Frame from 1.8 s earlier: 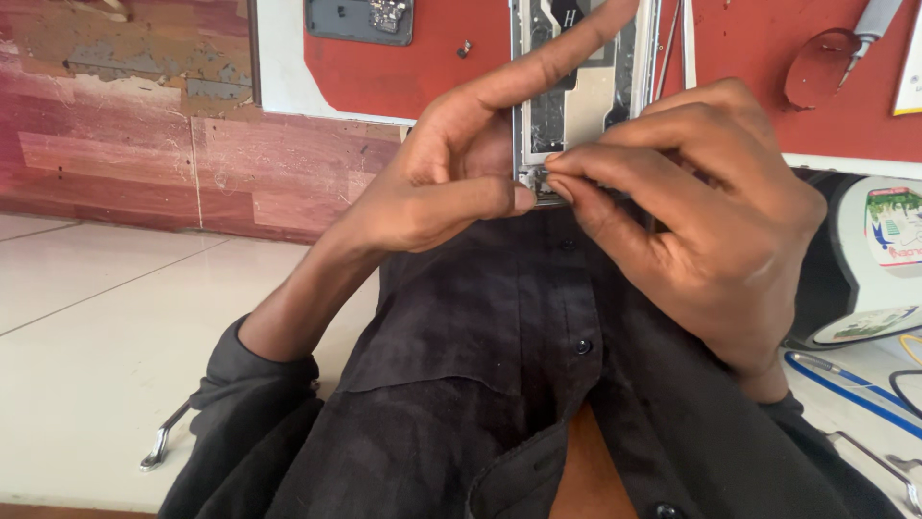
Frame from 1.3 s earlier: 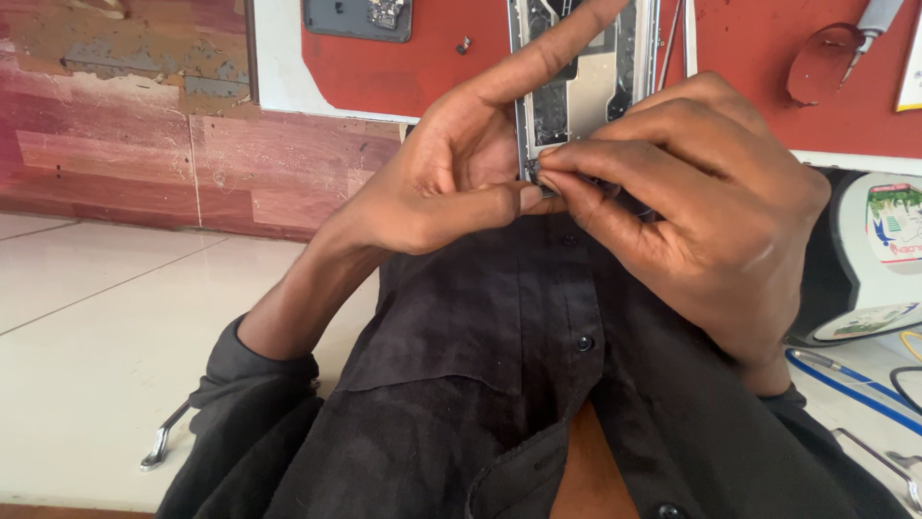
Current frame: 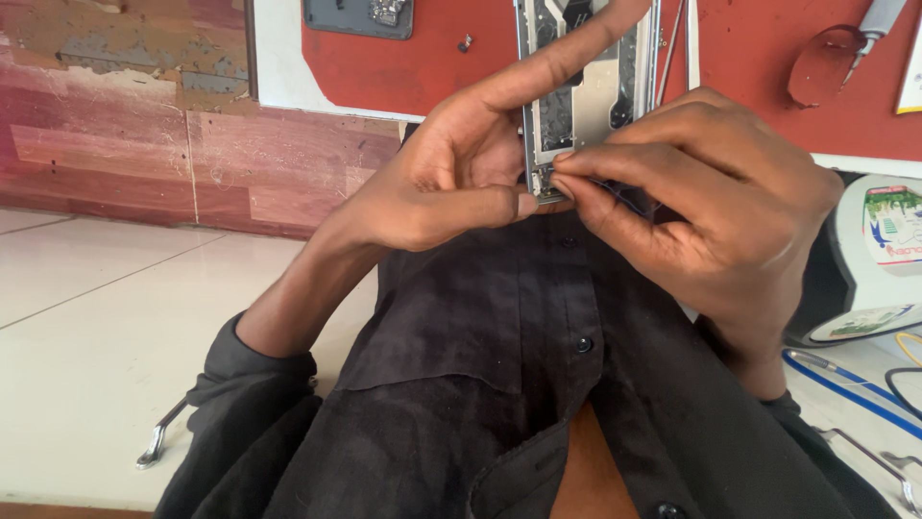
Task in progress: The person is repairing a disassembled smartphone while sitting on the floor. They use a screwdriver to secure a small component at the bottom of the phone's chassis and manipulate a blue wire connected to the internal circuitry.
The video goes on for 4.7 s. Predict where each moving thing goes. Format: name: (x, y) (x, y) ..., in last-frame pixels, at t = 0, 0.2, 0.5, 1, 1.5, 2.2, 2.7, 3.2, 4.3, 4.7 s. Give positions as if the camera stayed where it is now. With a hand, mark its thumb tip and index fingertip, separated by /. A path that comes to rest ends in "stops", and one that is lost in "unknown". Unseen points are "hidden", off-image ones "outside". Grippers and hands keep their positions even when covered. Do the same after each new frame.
small circuit board with blue wire: (545, 179) (546, 179) (545, 179) (545, 179) (545, 183) (544, 185) hidden hidden hidden (566, 182)
left hand: (527, 194)/(596, 37) (530, 193)/(593, 37) (522, 196)/(596, 38) (520, 196)/(586, 48) (524, 197)/(595, 39) (531, 193)/(587, 33) (516, 186)/(589, 27) (537, 181)/(600, 10) (512, 208)/(583, 19) (515, 200)/(569, 2)
right hand: (559, 181)/(587, 155) (554, 179)/(584, 154) (552, 173)/(584, 152) (550, 173)/(578, 154) (549, 180)/(573, 151) (552, 185)/(563, 157) (572, 186)/(559, 174) (585, 186)/(561, 173) (540, 187)/outside (542, 179)/outside

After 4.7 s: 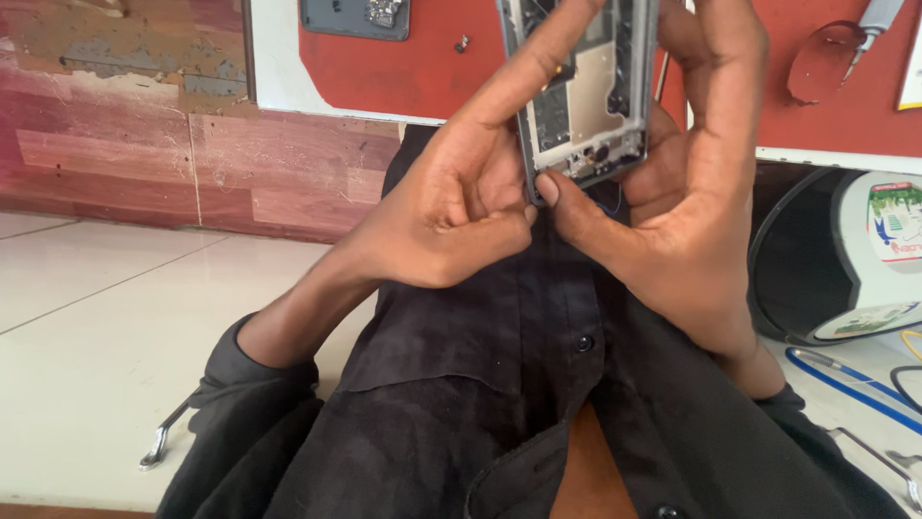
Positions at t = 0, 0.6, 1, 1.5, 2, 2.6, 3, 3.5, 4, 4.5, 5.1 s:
open smartphone chassis: (581, 79) (568, 65) (566, 73) (557, 64) (542, 53) (531, 53) (526, 53) (524, 52) (519, 49) (512, 47) (533, 54)
small circuit board with blue wire: (562, 185) (565, 161) (564, 174) (555, 159) (554, 161) (536, 152) (541, 158) (538, 160) (570, 140) (584, 141) (592, 131)
left hand: (512, 203)/(563, 5) (526, 195)/(535, 29) (520, 204)/(542, 21) (515, 199)/(523, 18) (515, 208)/(515, 17) (516, 237)/(500, 3) (512, 235)/(485, 4) (512, 234)/(489, 6) (571, 170)/outside (579, 174)/(552, 67) (577, 153)/(570, 132)
right hand: (538, 182)/outside (557, 176)/(590, 142) (538, 167)/(621, 95) (551, 175)/(589, 145) (546, 175)/(576, 150) (548, 180)/(577, 135) (543, 170)/(571, 131) (546, 169)/(566, 153) (582, 159)/(616, 143) (598, 145)/(630, 140) (621, 158)/(637, 130)

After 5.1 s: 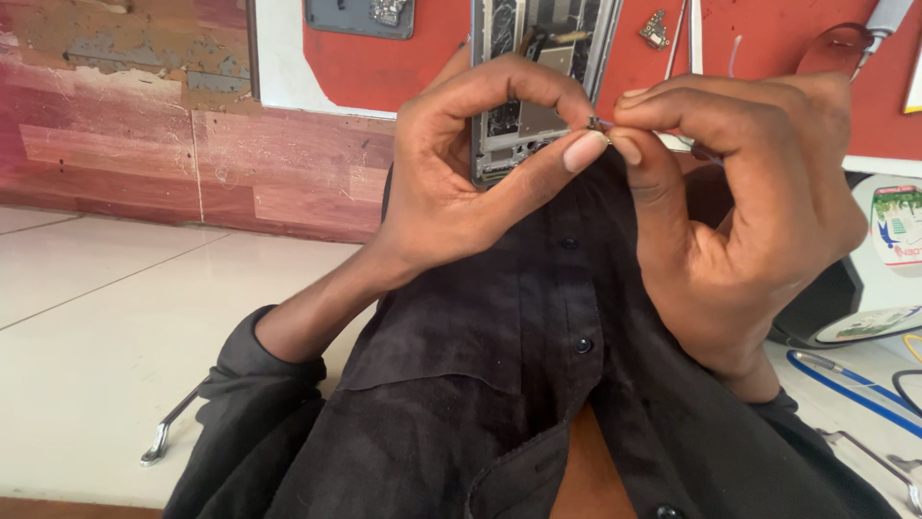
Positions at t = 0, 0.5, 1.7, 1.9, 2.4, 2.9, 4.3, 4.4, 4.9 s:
open smartphone chassis: (540, 50) (544, 46) (562, 59) (561, 60) (567, 62) (564, 65) (568, 72) stops
small circuit board with blue wire: (599, 128) (604, 120) (541, 155) (538, 153) (574, 192) (531, 183) hidden hidden (541, 182)
left hand: (584, 151)/(577, 129) (585, 146)/(574, 130) (493, 262)/outside (490, 265)/outside (502, 296)/(531, 11) (494, 293)/(520, 7) (454, 118)/(546, 3) (454, 129)/(541, 8) (477, 178)/(534, 20)
right hand: (628, 156)/(644, 127) (617, 138)/(636, 117) (552, 175)/(575, 145) (551, 167)/(574, 145) (541, 192)/(580, 166) (540, 201)/(564, 168) (558, 231)/(546, 196) (555, 231)/(553, 192) (547, 193)/(572, 164)

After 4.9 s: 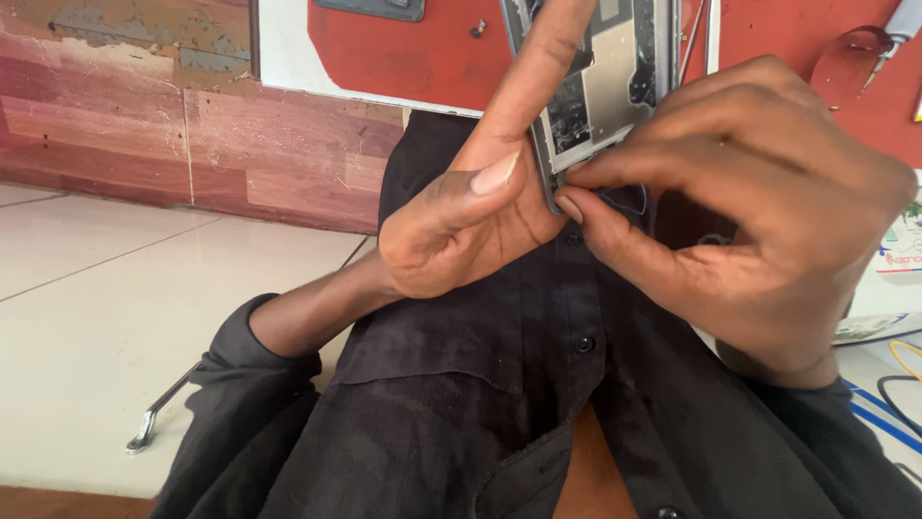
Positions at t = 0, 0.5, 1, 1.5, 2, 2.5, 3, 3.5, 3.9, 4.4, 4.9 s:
left hand: (505, 172)/(563, 12) (511, 201)/(560, 14) (510, 192)/outside (503, 200)/(553, 9) (512, 220)/(559, 19) (498, 210)/(560, 12) (494, 194)/outside (478, 181)/outside (515, 208)/(562, 19) (504, 204)/(560, 15) (506, 203)/(560, 12)
right hand: (570, 190)/(599, 161) (569, 189)/(609, 152) (564, 182)/(591, 154) (573, 187)/(600, 157) (570, 193)/(598, 159) (568, 184)/(593, 159) (566, 189)/(629, 108) (589, 174)/(672, 68) (582, 176)/(710, 15) (566, 181)/(692, 23) (568, 175)/(693, 17)

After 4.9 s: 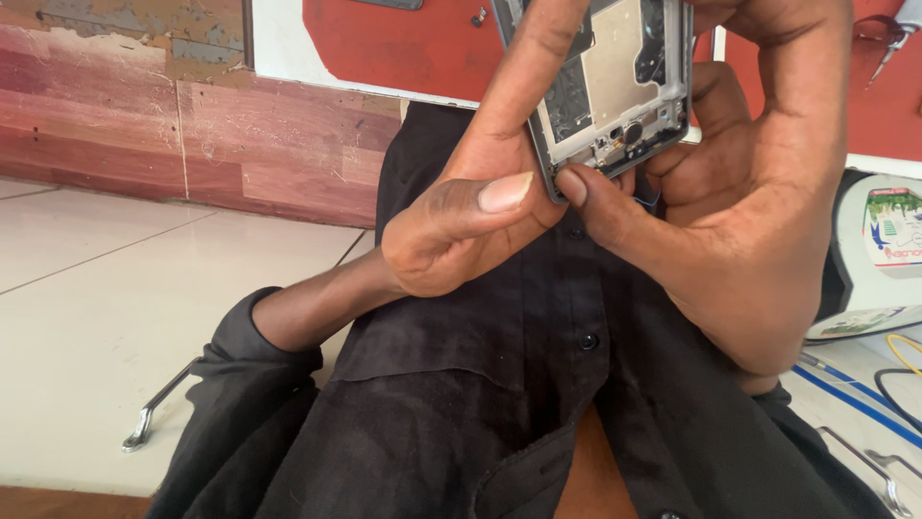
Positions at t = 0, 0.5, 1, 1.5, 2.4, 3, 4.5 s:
open smartphone chassis: (602, 66) (601, 64) (601, 66) (604, 67) (733, 46) (701, 44) (680, 59)
small circuit board with blue wire: (576, 170) (582, 166) (598, 182) (603, 171) (610, 152) (609, 139) (602, 150)
left hand: (512, 200)/(567, 5) (525, 211)/(569, 8) (523, 215)/(569, 3) (525, 219)/(566, 4) (590, 131)/outside (592, 126)/(595, 3) (582, 135)/(591, 39)
right hand: (573, 172)/(706, 11) (571, 172)/(707, 12) (566, 174)/(717, 3) (572, 176)/outside (632, 155)/outside (634, 139)/(749, 16) (606, 175)/(696, 20)

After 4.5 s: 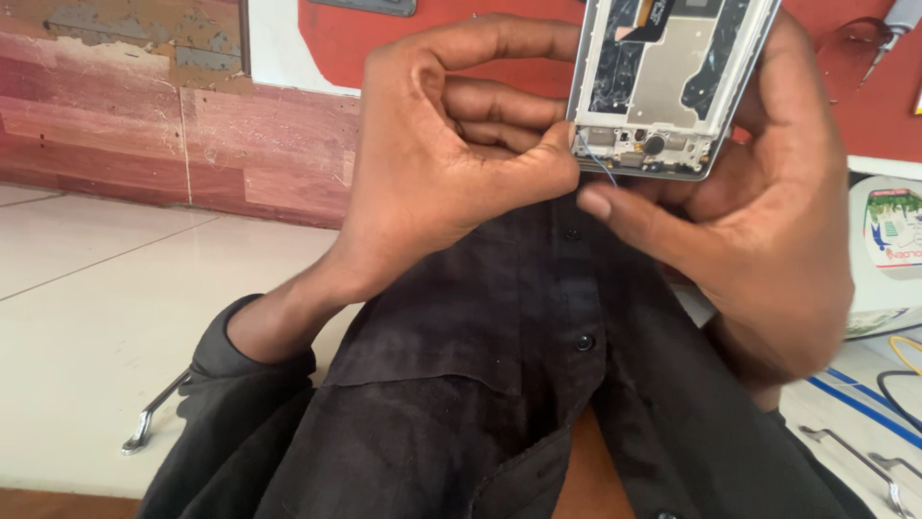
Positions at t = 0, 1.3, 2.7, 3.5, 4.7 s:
open smartphone chassis: (668, 61) (658, 76) (656, 74) (655, 69) (642, 61)
small circuit board with blue wire: (592, 153) (591, 157) (593, 157) (598, 146) (614, 134)
left hand: (572, 138)/(579, 42) (568, 154)/(578, 55) (565, 156)/(576, 63) (576, 163)/(583, 67) (569, 151)/outside
right hand: (596, 178)/(685, 21) (689, 175)/(728, 130) (683, 196)/(731, 130) (603, 161)/(631, 141) (653, 122)/(680, 114)

